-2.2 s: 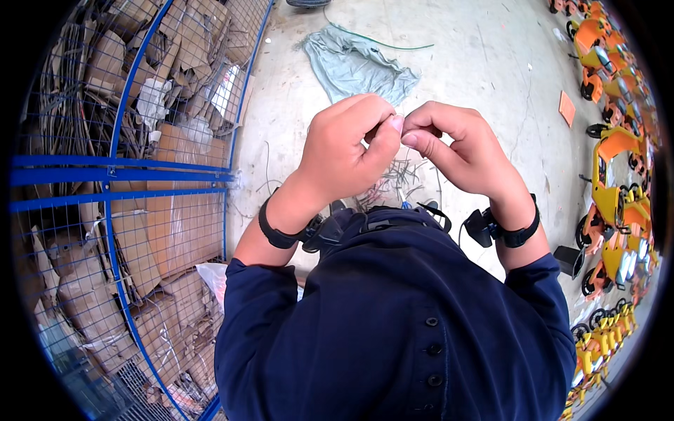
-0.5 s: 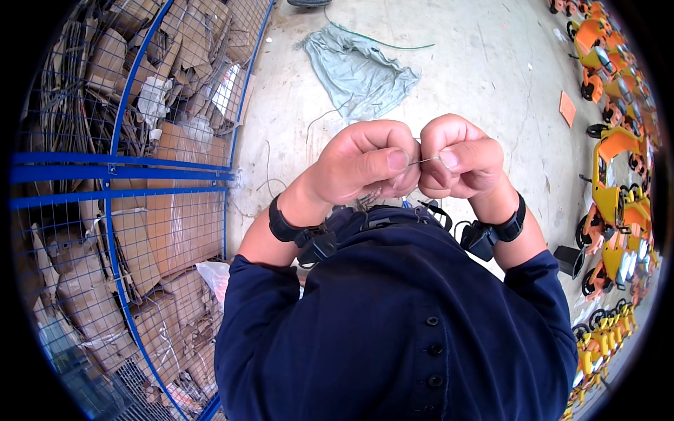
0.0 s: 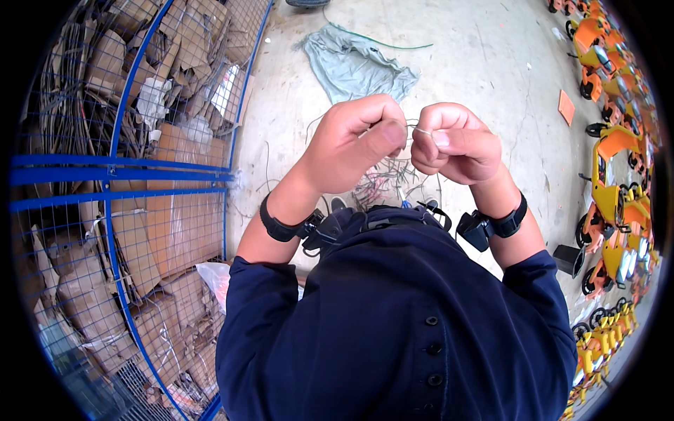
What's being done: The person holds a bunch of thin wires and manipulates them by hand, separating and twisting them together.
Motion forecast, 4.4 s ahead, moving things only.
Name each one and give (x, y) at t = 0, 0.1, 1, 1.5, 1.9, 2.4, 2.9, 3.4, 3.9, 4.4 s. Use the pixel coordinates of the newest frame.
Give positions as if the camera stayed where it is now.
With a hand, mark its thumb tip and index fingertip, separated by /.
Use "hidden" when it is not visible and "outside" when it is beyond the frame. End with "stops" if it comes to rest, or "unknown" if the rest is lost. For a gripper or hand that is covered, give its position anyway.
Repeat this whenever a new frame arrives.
bunch of thin grey wires: (416, 127) (415, 132) (401, 120) (401, 137) (405, 127) (403, 128) (403, 117) (402, 123) (399, 119) (401, 131)
left hand: (403, 131)/(401, 144) (406, 136)/(397, 144) (393, 124)/(391, 123) (386, 135)/(388, 145) (379, 132)/(389, 143) (366, 137)/(382, 149) (353, 121)/(367, 146) (397, 123)/(390, 135) (393, 124)/(386, 129) (380, 133)/(388, 151)
right hand: (440, 136)/(433, 153) (423, 142)/(419, 155) (411, 116)/(408, 131) (411, 132)/(403, 145) (435, 115)/(421, 137) (447, 111)/(431, 130) (453, 104)/(440, 124) (422, 125)/(411, 140) (405, 118)/(405, 135) (422, 123)/(411, 146)

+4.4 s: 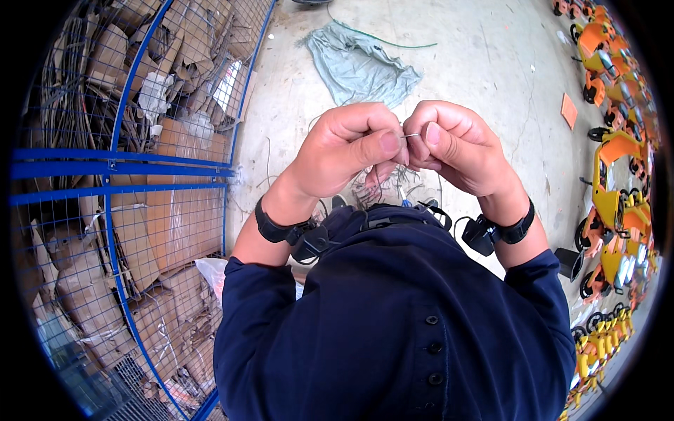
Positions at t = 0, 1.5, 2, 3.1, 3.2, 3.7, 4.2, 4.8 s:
left hand: (387, 136)/(394, 154) (404, 121)/(397, 133) (401, 138)/(394, 154) (375, 164)/(377, 180) (378, 165)/(378, 177) (380, 125)/(386, 88) (400, 137)/(406, 123) (388, 127)/(391, 117)
right hand: (430, 127)/(418, 150) (420, 126)/(414, 142) (416, 133)/(420, 154) (453, 105)/(465, 139) (450, 109)/(462, 144) (423, 121)/(428, 145) (428, 129)/(431, 149) (419, 127)/(404, 148)

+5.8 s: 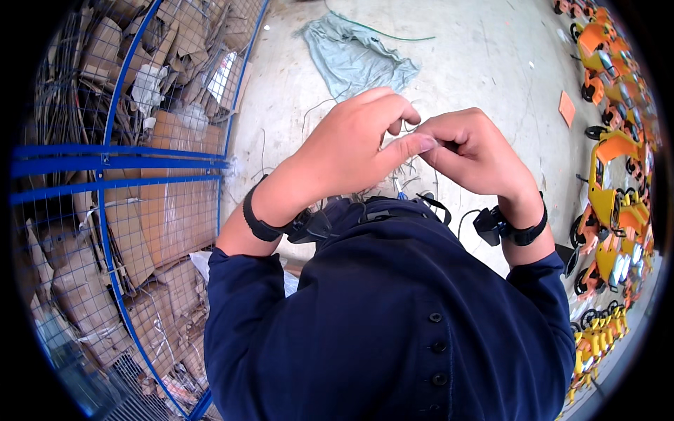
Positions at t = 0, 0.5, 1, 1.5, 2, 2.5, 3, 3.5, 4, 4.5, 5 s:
bunch of thin grey wires: (415, 133) (395, 134) (402, 129) (407, 125) (405, 110) (413, 116) (407, 144) (404, 143) (411, 138) (425, 130) (420, 105)
left hand: (423, 143)/(415, 123) (378, 109)/(385, 123) (371, 120)/(362, 115) (409, 141)/(400, 96) (353, 88)/(356, 54) (332, 89)/(336, 83) (414, 144)/(387, 145) (403, 140)/(389, 154) (390, 128)/(389, 151) (381, 122)/(384, 146) (405, 109)/(386, 102)
right hand: (425, 147)/(428, 156) (407, 149)/(420, 162) (409, 135)/(406, 145) (407, 150)/(414, 151) (418, 120)/(405, 125) (437, 136)/(422, 141) (414, 151)/(417, 150) (410, 151)/(409, 158) (428, 140)/(416, 157) (466, 119)/(448, 143) (450, 119)/(431, 135)

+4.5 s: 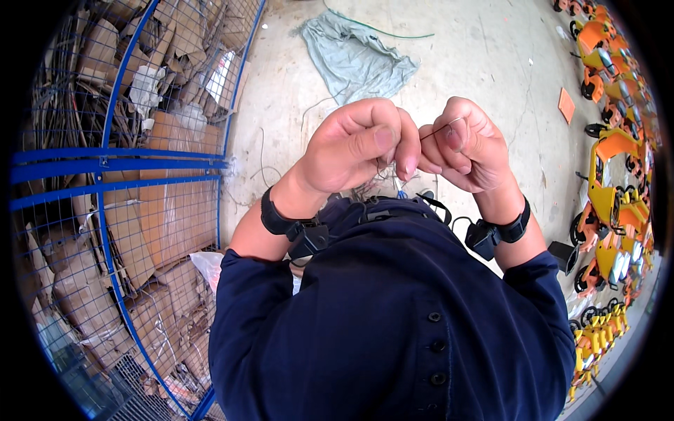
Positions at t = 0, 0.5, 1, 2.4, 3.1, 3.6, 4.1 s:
bunch of thin grey wires: (427, 135) (422, 108) (410, 125) (420, 126) (406, 118) (417, 137) (419, 134)
left hand: (382, 126)/(384, 151) (406, 112)/(387, 105) (399, 122)/(393, 127) (370, 104)/(375, 141) (401, 109)/(389, 120) (401, 126)/(401, 148) (394, 123)/(387, 155)
right hand: (468, 123)/(450, 148) (452, 123)/(432, 139) (416, 135)/(409, 148) (474, 125)/(458, 164) (410, 126)/(407, 135) (429, 134)/(419, 148) (460, 122)/(435, 142)

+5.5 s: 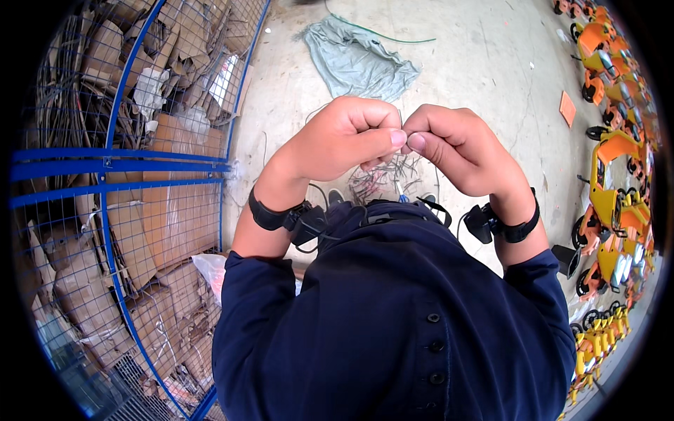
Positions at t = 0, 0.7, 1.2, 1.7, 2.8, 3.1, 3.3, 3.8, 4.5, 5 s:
bunch of thin grey wires: (406, 137) (419, 146) (415, 113) (421, 118) (412, 125) (405, 127) (407, 132) (405, 149) (412, 152) (428, 124)
left hand: (401, 135)/(385, 153) (390, 146)/(370, 170) (369, 82)/(380, 89) (409, 125)/(407, 117) (351, 98)/(338, 104) (401, 135)/(389, 139) (403, 140)/(392, 149) (401, 148)/(387, 165) (392, 149)/(379, 175) (389, 148)/(384, 173)
right hand: (415, 140)/(409, 145) (452, 121)/(439, 151) (434, 118)/(424, 130) (435, 113)/(429, 118) (425, 129)/(424, 136) (412, 134)/(411, 135) (416, 137)/(415, 136) (414, 153)/(412, 152) (432, 145)/(420, 156) (461, 116)/(443, 128)

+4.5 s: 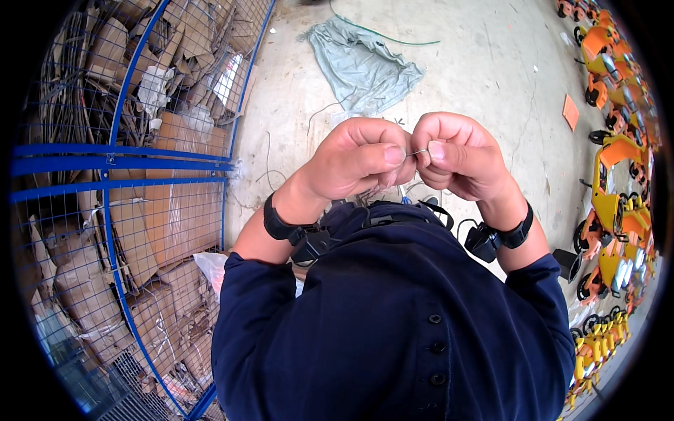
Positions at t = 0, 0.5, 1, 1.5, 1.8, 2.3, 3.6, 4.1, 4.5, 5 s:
bunch of thin grey wires: (415, 153) (431, 125) (420, 132) (412, 138) (422, 153) (421, 128) (421, 139) (416, 117) (417, 131) (417, 156)
left hand: (395, 150)/(382, 176) (393, 149)/(387, 174) (415, 137)/(399, 142) (404, 137)/(400, 148) (399, 152)/(397, 169) (391, 130)/(392, 157) (397, 133)/(392, 165) (395, 109)/(400, 140) (412, 130)/(398, 137) (411, 152)/(398, 170)
right hand: (435, 146)/(423, 157) (464, 118)/(447, 130) (428, 135)/(423, 133) (420, 140)/(414, 147) (444, 144)/(430, 163) (452, 121)/(433, 142) (454, 123)/(435, 143) (449, 112)/(430, 125) (421, 143)/(423, 137) (422, 155)/(415, 160)

